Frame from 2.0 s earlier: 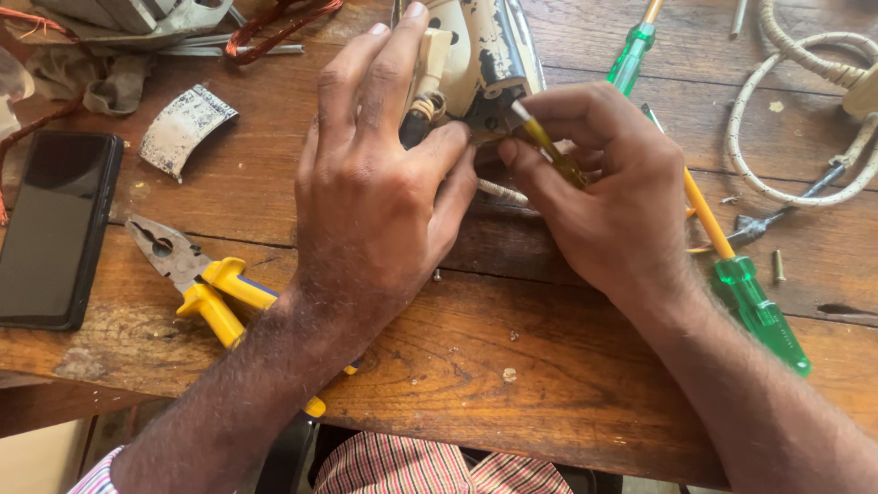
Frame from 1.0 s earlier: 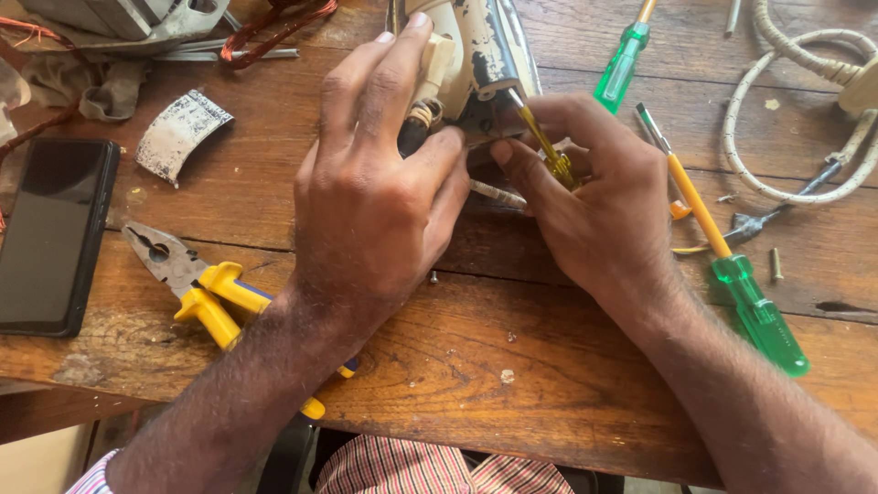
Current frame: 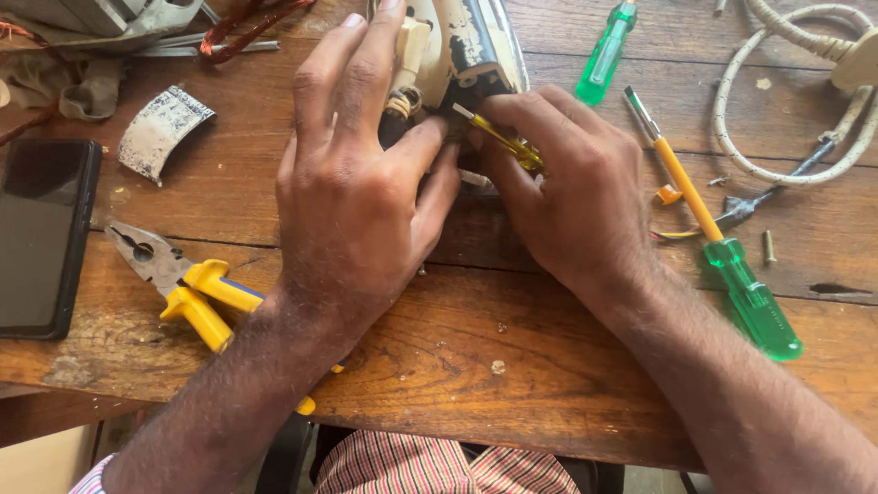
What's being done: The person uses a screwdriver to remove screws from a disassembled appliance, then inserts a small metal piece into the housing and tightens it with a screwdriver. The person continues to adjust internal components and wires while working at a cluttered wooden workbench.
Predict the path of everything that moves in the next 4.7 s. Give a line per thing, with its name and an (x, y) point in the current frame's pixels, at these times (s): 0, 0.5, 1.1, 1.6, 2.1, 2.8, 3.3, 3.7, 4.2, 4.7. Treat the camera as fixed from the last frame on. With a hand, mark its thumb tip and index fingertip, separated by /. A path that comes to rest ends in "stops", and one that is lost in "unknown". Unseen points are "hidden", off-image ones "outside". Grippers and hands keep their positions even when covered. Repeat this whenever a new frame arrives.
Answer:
small yellow tester screwdriver: (505, 140) (509, 138) (518, 142) (494, 122) (492, 124) (512, 133) (529, 114) (536, 104) (547, 114) (545, 115)
worn cream electric iron: (464, 44) (463, 42) (460, 43) (443, 24) (438, 29) (445, 36) (450, 36) (453, 35) (464, 42) (463, 42)
left hand: (451, 161)/(435, 137) (458, 164)/(436, 127) (447, 162)/(434, 136) (441, 158)/(431, 137) (433, 156)/(422, 130) (439, 157)/(425, 130) (441, 149)/(428, 129) (452, 153)/(431, 138) (457, 143)/(435, 134) (446, 145)/(438, 135)
right hand: (479, 137)/(494, 113) (475, 142)/(482, 112) (490, 140)/(494, 108) (468, 126)/(463, 90) (461, 125)/(468, 94) (475, 129)/(488, 95) (489, 121)/(501, 95) (494, 125)/(496, 96) (487, 126)/(484, 119) (492, 114)/(483, 106)

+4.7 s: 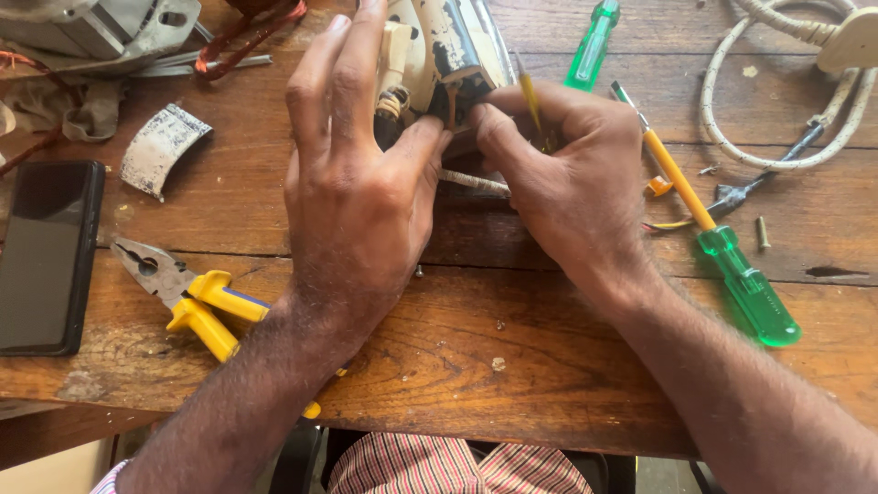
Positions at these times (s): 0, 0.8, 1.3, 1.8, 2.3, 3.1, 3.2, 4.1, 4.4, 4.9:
small yellow tester screwdriver: (534, 110) (525, 105) (527, 102) (527, 105) (518, 103) (527, 109) (517, 123) (495, 143) stops
worn cream electric iron: (450, 44) (451, 45) (453, 47) (452, 50) (448, 44) (443, 45) (444, 49) (443, 54) (439, 50) (429, 35)
left hand: (439, 145)/(431, 135) (437, 146)/(421, 140) (429, 149)/(416, 144) (425, 149)/(413, 148) (437, 145)/(428, 135) (398, 154)/(390, 159) (395, 150)/(389, 154) (394, 136)/(397, 126) (404, 138)/(395, 131) (414, 159)/(395, 142)
right hand: (482, 112)/(473, 105) (482, 109)/(474, 111) (485, 108)/(476, 105) (484, 107)/(475, 99) (478, 113)/(463, 105) (466, 127)/(471, 103) (461, 127)/(471, 99) (458, 136)/(458, 101) stops

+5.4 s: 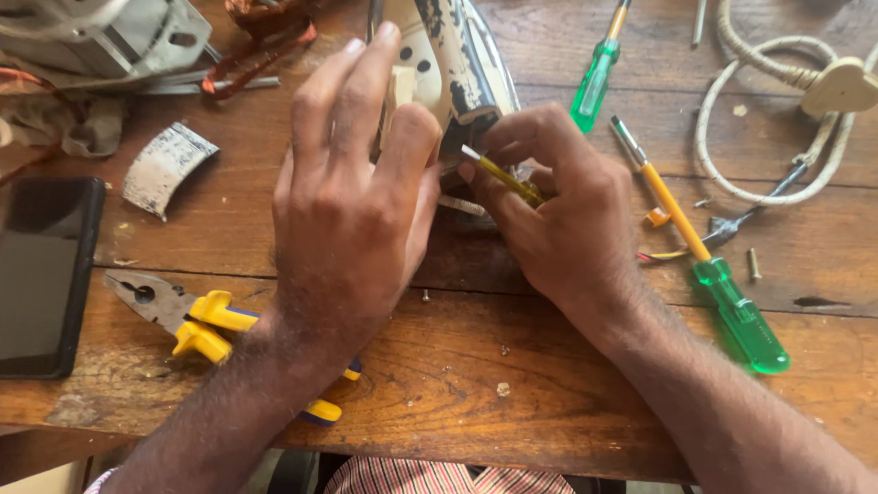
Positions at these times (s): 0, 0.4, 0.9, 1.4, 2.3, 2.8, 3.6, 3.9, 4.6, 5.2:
small yellow tester screwdriver: (505, 178) (508, 175) (507, 178) (511, 187) (494, 199) (481, 202) (517, 185) (538, 164) (492, 184) (502, 192)
worn cream electric iron: (450, 75) (456, 98) (458, 110) (450, 134) (437, 146) (459, 133) (445, 116) (446, 107) (420, 85) (426, 81)
cream plastic rear cover: (403, 88) (400, 85) hidden hidden hidden hidden hidden (390, 92) (380, 106) (391, 108)
left hand: (425, 160)/(414, 130) (431, 159)/(408, 143) (411, 175)/(399, 154) (406, 182)/(391, 172) (398, 190)/(398, 159) (414, 175)/(411, 144) (425, 163)/(405, 139) (428, 164)/(407, 132) (408, 159)/(400, 156) (428, 174)/(415, 170)
right hand: (473, 163)/(494, 147) (469, 163)/(494, 149) (477, 170)/(494, 154) (498, 175)/(499, 157) (478, 199)/(464, 168) (473, 178)/(465, 166) (485, 156)/(484, 142) (501, 146)/(517, 127) (460, 179)/(458, 137) (468, 176)/(465, 147)

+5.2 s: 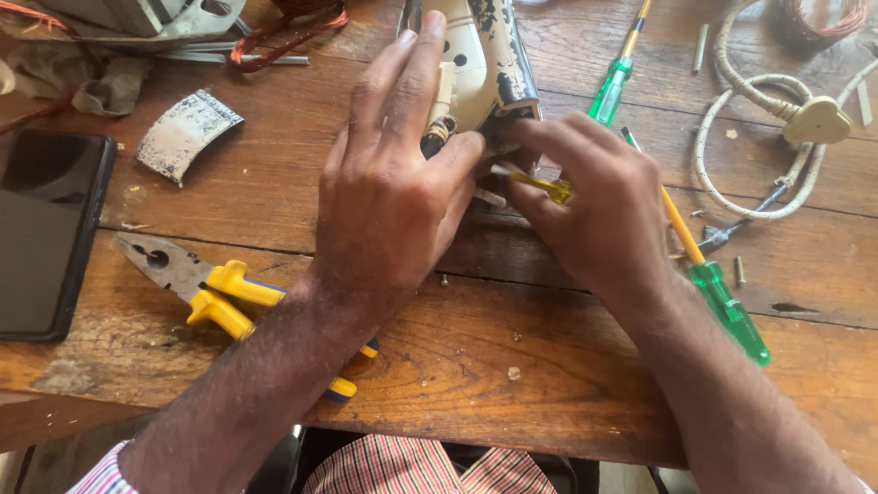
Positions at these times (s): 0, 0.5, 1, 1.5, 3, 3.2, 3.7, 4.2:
small yellow tester screwdriver: (535, 182) (587, 166) (587, 155) (573, 152) (562, 155) (572, 145) (571, 168) hidden
left hand: (468, 160)/(459, 154) (494, 173)/(465, 143) (484, 167)/(471, 145) (488, 169)/(482, 144) (481, 164)/(481, 143) (483, 163)/(478, 143) (486, 165)/(479, 140) (490, 162)/(482, 136)
right hand: (504, 165)/(506, 137) (531, 152)/(531, 142) (526, 143)/(527, 121) (508, 139)/(514, 124) (505, 146)/(510, 132) (514, 153)/(511, 142) (505, 149)/(506, 126) (514, 160)/(510, 137)

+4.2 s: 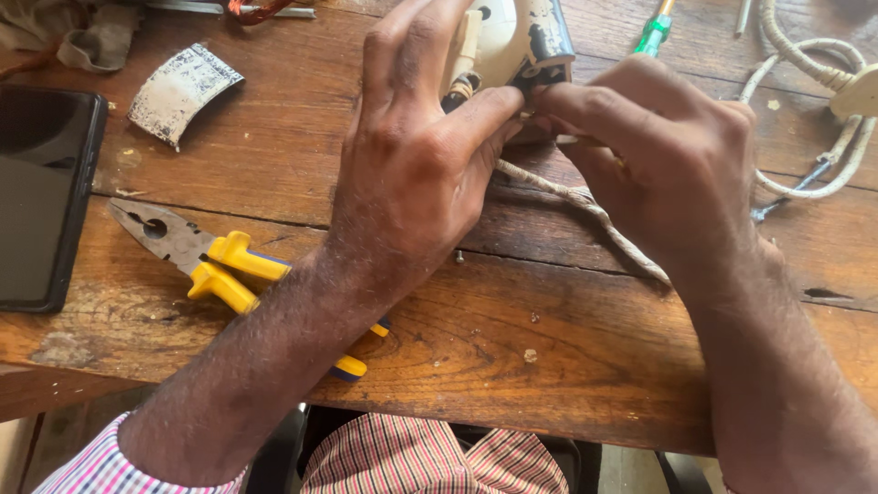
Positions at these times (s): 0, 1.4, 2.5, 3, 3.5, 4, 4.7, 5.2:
small yellow tester screwdriver: hidden (628, 102) (627, 102) (630, 102) (641, 98) (646, 99) outside (794, 163)
worn cream electric iron: (519, 38) (520, 39) (519, 53) (519, 55) (518, 56) (518, 56) (521, 43) (521, 43)
cream plastic rear cover: (466, 41) (466, 43) (465, 52) (463, 53) (461, 54) (460, 54) (443, 57) (443, 57)
left hand: (516, 126)/(508, 97) (518, 135)/(508, 105) (506, 138)/(502, 106) (506, 141)/(494, 108) (504, 136)/(491, 110) (504, 132)/(494, 110) (484, 148)/(473, 125) (474, 154)/(467, 121)
right hand: (543, 125)/(541, 97) (548, 115)/(543, 115) (540, 114)/(531, 113) (541, 112)/(530, 109) (549, 100)/(541, 96) (555, 99)/(547, 98) (858, 120)/(865, 119) (738, 195)/(746, 186)

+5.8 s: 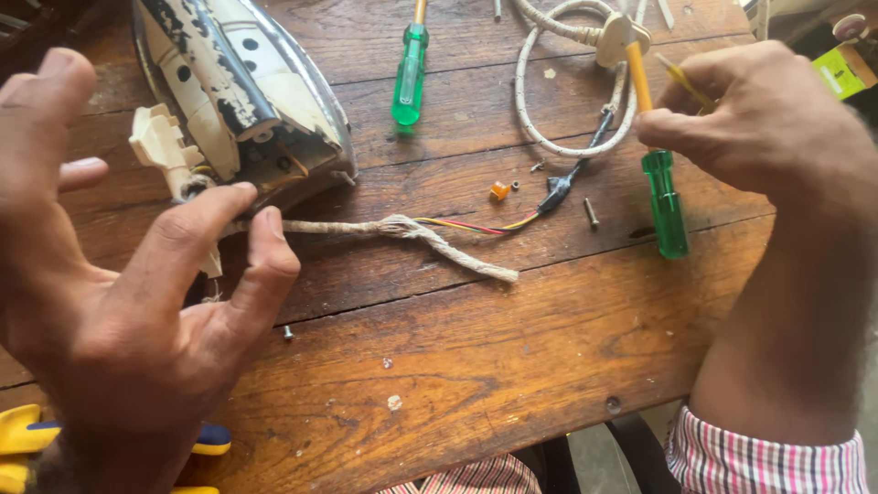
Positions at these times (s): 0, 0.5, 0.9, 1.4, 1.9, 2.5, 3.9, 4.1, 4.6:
small yellow tester screwdriver: (689, 86) (712, 43) (605, 81) (563, 158) (619, 113) (602, 109) stops
cream plastic rear cover: (165, 145) (165, 145) (165, 145) (165, 145) (181, 148) (190, 171) stops
white braided power cord: (368, 228) (368, 228) (368, 228) (325, 231) (317, 215) (306, 203) (311, 214) (307, 212) (301, 214)
green-handled screwdriver with orange shaft: (653, 151) (625, 183) stops
tiny metal nut: (516, 185) (516, 185) (516, 185) (524, 189) (548, 125) (539, 118) (529, 120) stops
left hand: (241, 243)/(222, 202) (249, 244)/(225, 203) (426, 319)/(468, 246) (427, 263)/(454, 222) (422, 227)/(446, 200) (415, 220)/(437, 183) (418, 249)/(440, 200) (414, 251)/(436, 195) (412, 261)/(434, 198)
right hand: (648, 127)/(669, 123) (640, 55)/(668, 67) (557, 85)/(579, 82) (542, 190)/(538, 161) (570, 114)/(551, 122) (556, 103)/(547, 113) (545, 104)/(541, 112) (546, 105)/(539, 115) (545, 109)/(536, 120)

